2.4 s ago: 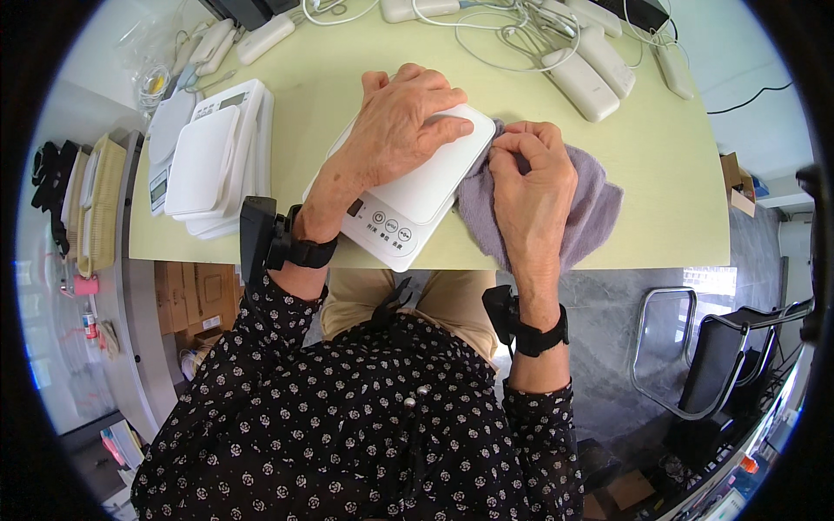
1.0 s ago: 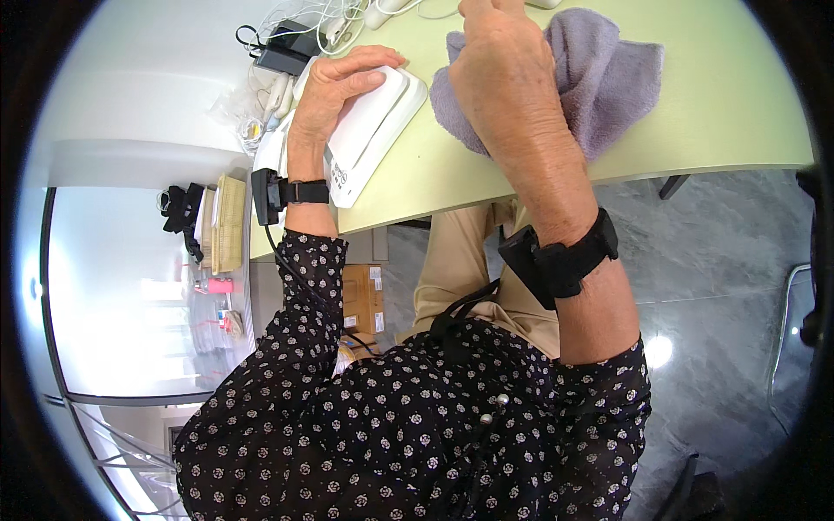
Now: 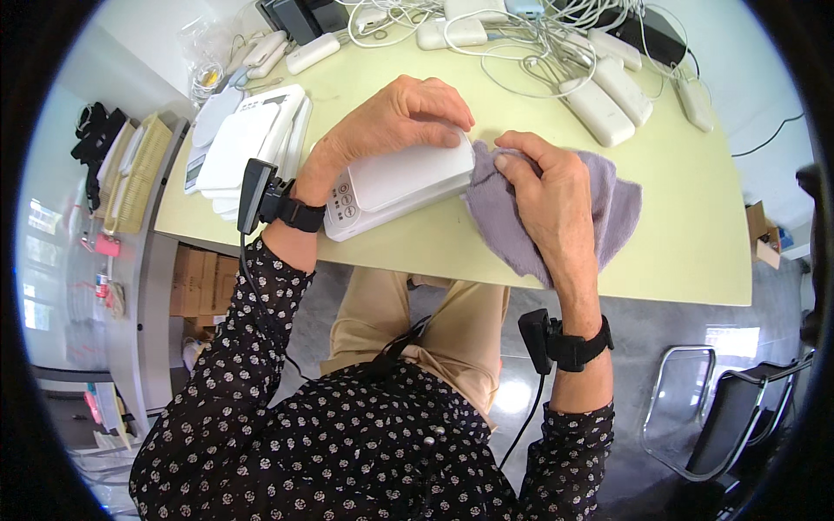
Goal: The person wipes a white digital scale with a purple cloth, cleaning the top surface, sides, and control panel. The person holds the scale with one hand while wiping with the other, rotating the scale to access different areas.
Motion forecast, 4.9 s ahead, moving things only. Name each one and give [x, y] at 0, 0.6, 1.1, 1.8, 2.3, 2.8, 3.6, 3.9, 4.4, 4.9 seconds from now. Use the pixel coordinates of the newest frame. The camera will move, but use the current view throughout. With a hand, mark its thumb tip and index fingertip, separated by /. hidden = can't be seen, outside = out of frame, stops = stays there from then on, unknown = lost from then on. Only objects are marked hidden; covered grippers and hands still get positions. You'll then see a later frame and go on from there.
white digital scale: [397, 182] [404, 181] [408, 177] [409, 167] [413, 181] [415, 190] [418, 192] [418, 192] [438, 178] [416, 170]
purple cloth: [554, 211] [550, 220] [545, 224] [537, 223] [546, 192] [546, 193] [550, 184] [547, 220] [538, 248] [541, 239]
left hand: [450, 145]/[465, 131] [464, 150]/[469, 134] [462, 153]/[469, 137] [425, 97]/[404, 115] [444, 113]/[424, 124] [456, 124]/[434, 133] [458, 127]/[435, 137] [457, 125]/[436, 137] [454, 105]/[436, 118] [394, 245]/[403, 147]
right hand: [508, 162]/[503, 146] [507, 177]/[508, 169] [502, 176]/[505, 173] [499, 173]/[498, 154] [487, 133]/[493, 113] [500, 151]/[500, 128] [501, 140]/[503, 115] [508, 182]/[512, 154] [525, 192]/[538, 171] [520, 173]/[537, 154]

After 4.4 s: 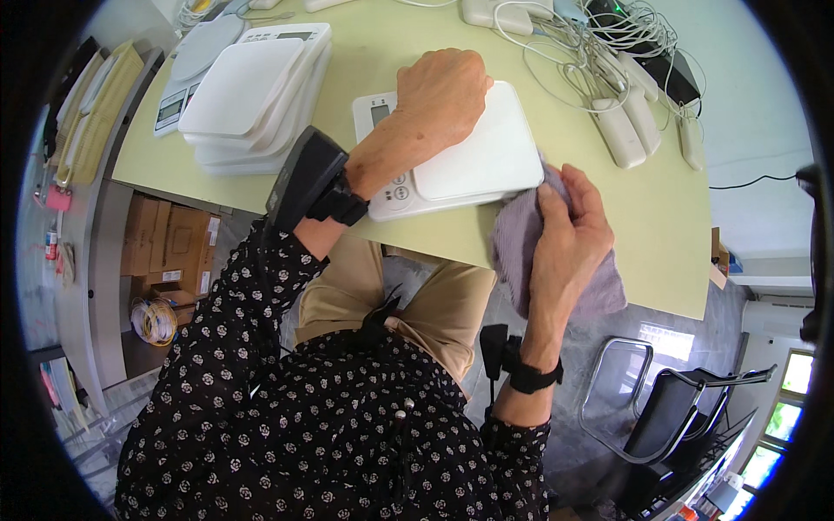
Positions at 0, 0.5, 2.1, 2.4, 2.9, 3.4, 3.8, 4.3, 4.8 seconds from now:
white digital scale: [450, 154] [443, 146] [470, 150] [476, 151] [456, 134] [425, 103] [431, 109] [464, 122] [466, 137]
purple cloth: [547, 245] [549, 236] [545, 262] [536, 268] [532, 262] [503, 244] [531, 188] [521, 219] [503, 281]
left hand: [485, 86]/[459, 93] [407, 221]/[432, 118] [454, 229]/[450, 122] [456, 227]/[449, 124] [428, 178]/[424, 101] [395, 145]/[397, 79] [405, 175]/[399, 87] [436, 210]/[436, 117] [412, 208]/[419, 112]
right hand: [546, 191]/[558, 173] [544, 171]/[559, 157] [497, 222]/[504, 199] [487, 247]/[487, 229] [460, 250]/[467, 237] [431, 226]/[439, 206] [571, 154]/[582, 128] [464, 186]/[505, 143] [541, 261]/[543, 229]

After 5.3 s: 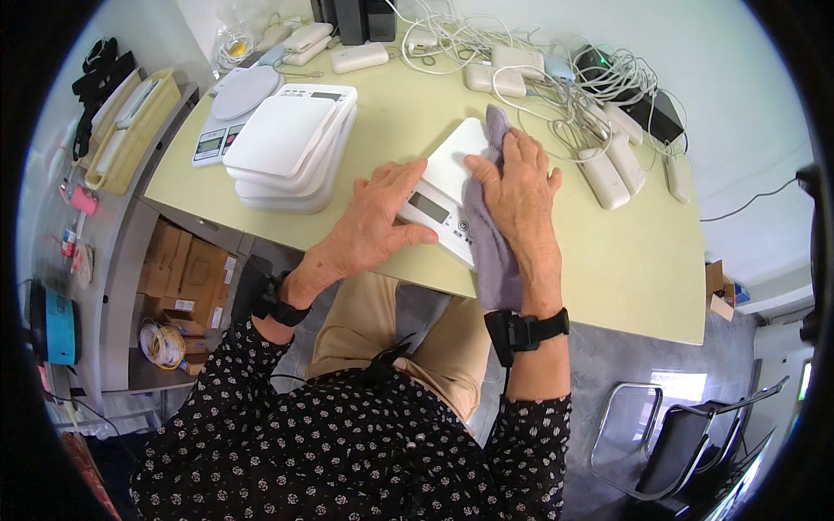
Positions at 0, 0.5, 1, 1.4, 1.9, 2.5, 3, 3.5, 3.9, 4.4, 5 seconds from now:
white digital scale: [459, 189] [470, 188] [472, 206] [462, 182] [469, 222] [481, 198] [480, 195] [486, 200] [486, 203] [489, 206] [493, 209]
purple cloth: [493, 221] [489, 248] [480, 338] [515, 335] [538, 311] [523, 297] [520, 284] [523, 289] stops
left hand: [431, 244]/[418, 156] [421, 231]/[396, 144] [494, 190]/[518, 138] [454, 162]/[409, 151] [419, 282]/[439, 186] [459, 250]/[439, 163] [435, 262]/[466, 190] [449, 273]/[467, 190] [448, 277]/[473, 197] [453, 282]/[473, 199] [457, 289]/[476, 203]
right hand: [467, 158]/[506, 132] [422, 263]/[417, 224] [510, 334]/[515, 315] [541, 332]/[551, 304] [585, 291]/[590, 266] [560, 257]/[566, 237] [547, 243]/[551, 214] [542, 237]/[541, 223] [541, 237]/[537, 224] [550, 230]/[552, 226] [556, 231]/[556, 225]

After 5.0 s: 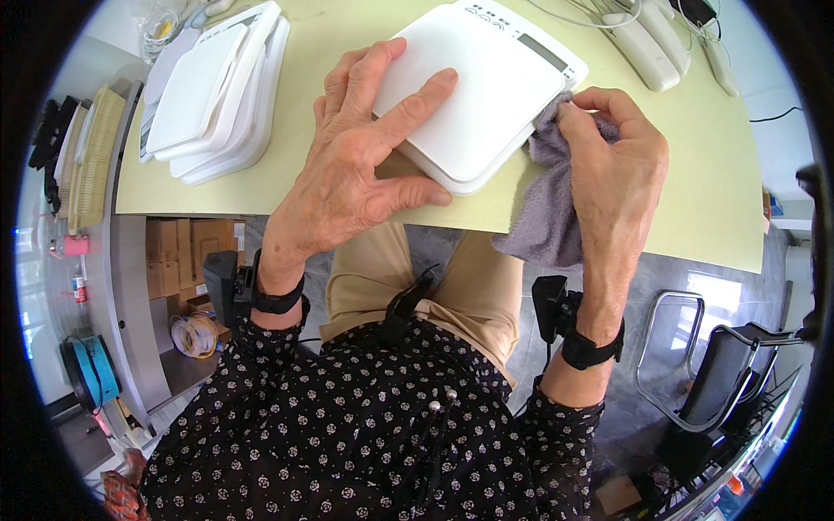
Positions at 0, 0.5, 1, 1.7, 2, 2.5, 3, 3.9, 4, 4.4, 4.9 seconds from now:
white digital scale: [478, 91] [480, 91] [480, 86] [480, 83] [475, 75] [475, 71] [471, 69] [469, 69] [468, 68] [470, 71] [461, 62]
purple cloth: [551, 193] [559, 191] [540, 195] [548, 186] [518, 198] [537, 170] [523, 202] [541, 163] [540, 166] [516, 201] [516, 192]
left hand: [449, 211]/[452, 86] [450, 216]/[458, 93] [459, 208]/[468, 90] [458, 196]/[464, 84] [456, 178]/[464, 75] [460, 172]/[462, 70] [462, 176]/[456, 71] [465, 171]/[455, 69] [464, 171]/[454, 69] [463, 173]/[454, 71] [464, 155]/[449, 60]
right hand: [580, 114]/[578, 106] [578, 103]/[573, 92] [560, 125]/[556, 117] [571, 93]/[567, 94] [523, 150]/[519, 139] [553, 93]/[545, 88] [543, 106]/[535, 98] [557, 63]/[557, 53] [556, 65]/[556, 53] [536, 118]/[534, 110] [534, 112]/[533, 104]

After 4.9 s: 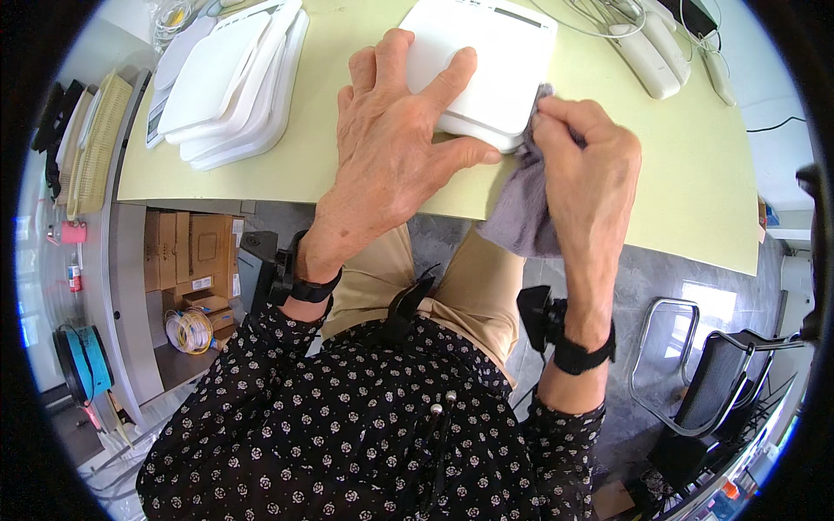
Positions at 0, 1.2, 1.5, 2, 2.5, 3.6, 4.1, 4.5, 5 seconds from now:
purple cloth: [528, 193] [507, 195] [507, 190] [499, 189] [464, 255] [493, 78] [496, 102] [481, 84] [455, 62]
left hand: [478, 155]/[468, 62] [484, 152]/[451, 76] [425, 28]/outside [430, 58]/[413, 25] [433, 56]/[403, 24] [442, 121]/[428, 46] [445, 135]/[434, 54] [460, 161]/[426, 49] [468, 149]/[393, 27]
right hand: [548, 116]/[546, 109] [525, 127]/[528, 121] [529, 131]/[532, 123] [512, 147]/[517, 132] [496, 205]/[493, 192] [506, 43]/[549, 18] [501, 110]/[551, 48] [457, 67]/[517, 28] [423, 86]/[497, 8]

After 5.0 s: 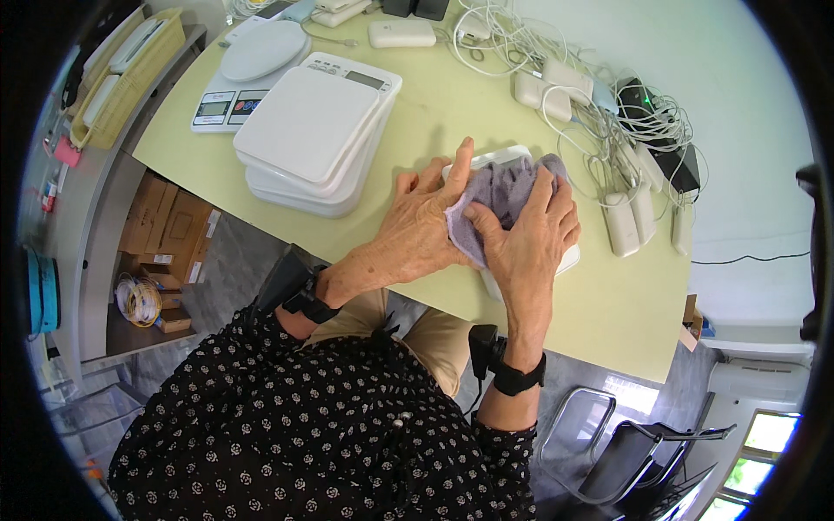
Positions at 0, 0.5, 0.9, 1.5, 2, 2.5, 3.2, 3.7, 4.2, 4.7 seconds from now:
purple cloth: [499, 202] [523, 241] [507, 196] [508, 192] [564, 242] [536, 211] [509, 184] [508, 184] [537, 234] [505, 176]
left hand: [480, 266]/[466, 151] [468, 258]/[469, 151] [475, 268]/[467, 152] [475, 266]/[464, 148] [476, 265]/[461, 148] [473, 264]/[465, 151] [464, 252]/[463, 150] [467, 248]/[460, 148] [469, 248]/[461, 145] [458, 241]/[459, 147]
right hand: [468, 209]/[546, 172] [498, 253]/[569, 219] [489, 197]/[547, 176] [509, 193]/[550, 165] [575, 248]/[608, 222] [530, 237]/[559, 193] [495, 202]/[523, 172] [490, 203]/[524, 167] [524, 260]/[553, 218] [480, 194]/[519, 164]

